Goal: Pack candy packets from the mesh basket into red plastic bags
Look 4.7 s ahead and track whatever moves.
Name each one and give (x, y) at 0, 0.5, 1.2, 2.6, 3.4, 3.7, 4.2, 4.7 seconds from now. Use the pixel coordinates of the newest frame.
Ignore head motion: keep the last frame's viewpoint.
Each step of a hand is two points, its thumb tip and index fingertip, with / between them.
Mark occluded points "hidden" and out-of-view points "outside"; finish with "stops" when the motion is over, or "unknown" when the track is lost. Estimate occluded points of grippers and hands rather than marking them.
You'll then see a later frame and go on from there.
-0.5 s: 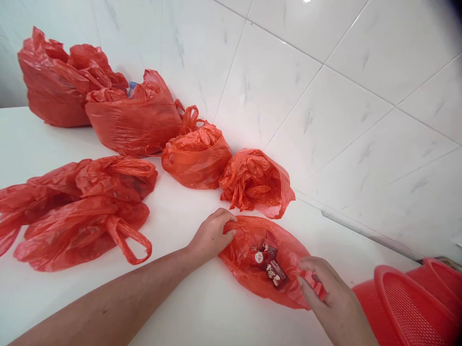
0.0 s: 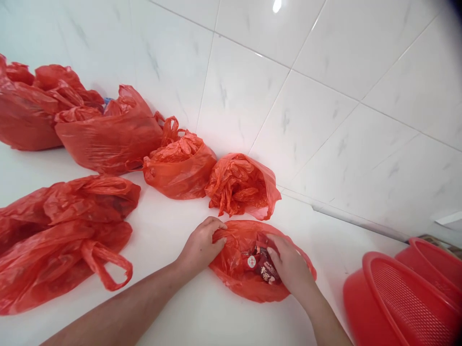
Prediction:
red plastic bag: (254, 262) (246, 268) (247, 269) (252, 264) (299, 253) (312, 276) (372, 344) outside
left hand: (221, 237)/(227, 232) (224, 237)/(227, 236) (224, 228)/(222, 234) (223, 227)/(223, 229) (245, 189)/(232, 164) (265, 169)/(265, 133) (308, 208)/(312, 186) (397, 292)/(407, 259)
right hand: (273, 247)/(266, 237) (267, 251)/(260, 236) (279, 249)/(272, 239) (296, 248)/(291, 246) (393, 240)/(393, 242) (415, 246)/(416, 240) (437, 260)/(386, 256) (348, 290)/(361, 290)

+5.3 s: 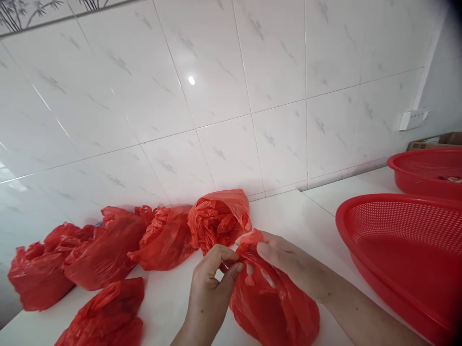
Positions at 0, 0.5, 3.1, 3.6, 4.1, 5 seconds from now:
red plastic bag: (273, 303) (274, 309) (159, 299) (149, 314) (125, 322) (109, 321)
left hand: (239, 263)/(240, 270) (245, 271)/(253, 275) outside/(168, 311) outside/(146, 329) outside/(120, 342) (146, 308)/(148, 301)
right hand: (254, 246)/(244, 259) (269, 270)/(244, 248) unknown

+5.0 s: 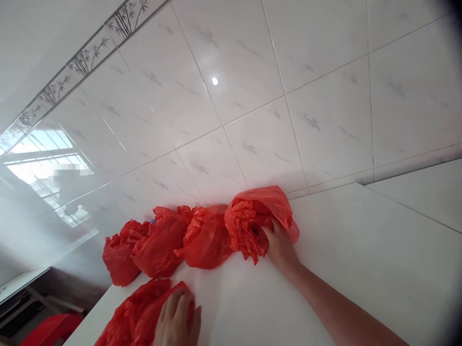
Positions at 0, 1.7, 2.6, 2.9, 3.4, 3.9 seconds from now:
red plastic bag: (165, 309) (162, 340) stops
red plastic bag: (261, 234) (307, 252) (316, 292) (303, 287) (283, 281) (302, 279)
left hand: (192, 306)/(194, 299) (256, 255)/(248, 239) (301, 343)/outside (268, 321)/(272, 330) (237, 305)/(227, 286) (266, 293)/(275, 295)

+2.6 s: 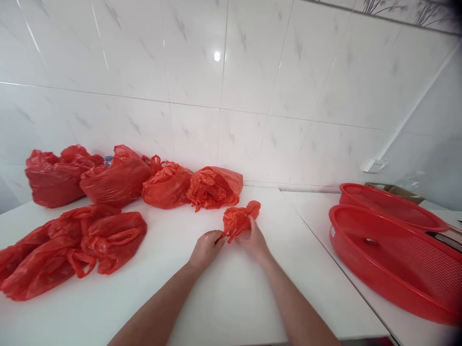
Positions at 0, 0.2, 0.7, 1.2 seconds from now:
red plastic bag: (239, 220) (233, 218) (223, 216) (232, 219)
left hand: (224, 236)/(222, 247) (211, 227)/(210, 233) (191, 223)/(185, 214) (209, 224)/(214, 226)
right hand: (239, 235)/(248, 219) (248, 232)/(248, 231) (260, 223)/(260, 225) (266, 226)/(267, 222)

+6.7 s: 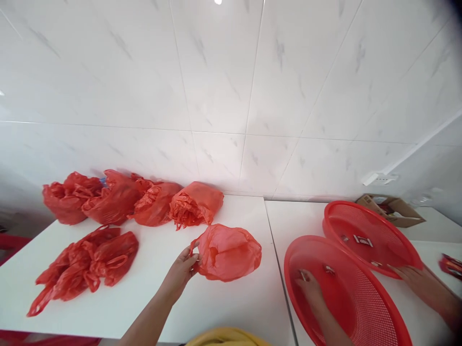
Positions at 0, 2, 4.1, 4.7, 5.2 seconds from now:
red plastic bag: (227, 254) (217, 254) (218, 271) (212, 264) (211, 269)
bunch of red and white candy packets: (303, 276) (200, 253) hidden hidden hidden
left hand: (199, 253)/(199, 243) (197, 250)/(200, 236) (191, 254)/(197, 259) (190, 248)/(196, 250) (194, 243)/(198, 257)
right hand: (299, 275)/(298, 270) (222, 262)/(218, 249) (244, 285)/(247, 268) (247, 239)/(239, 246) (231, 250)/(229, 258)

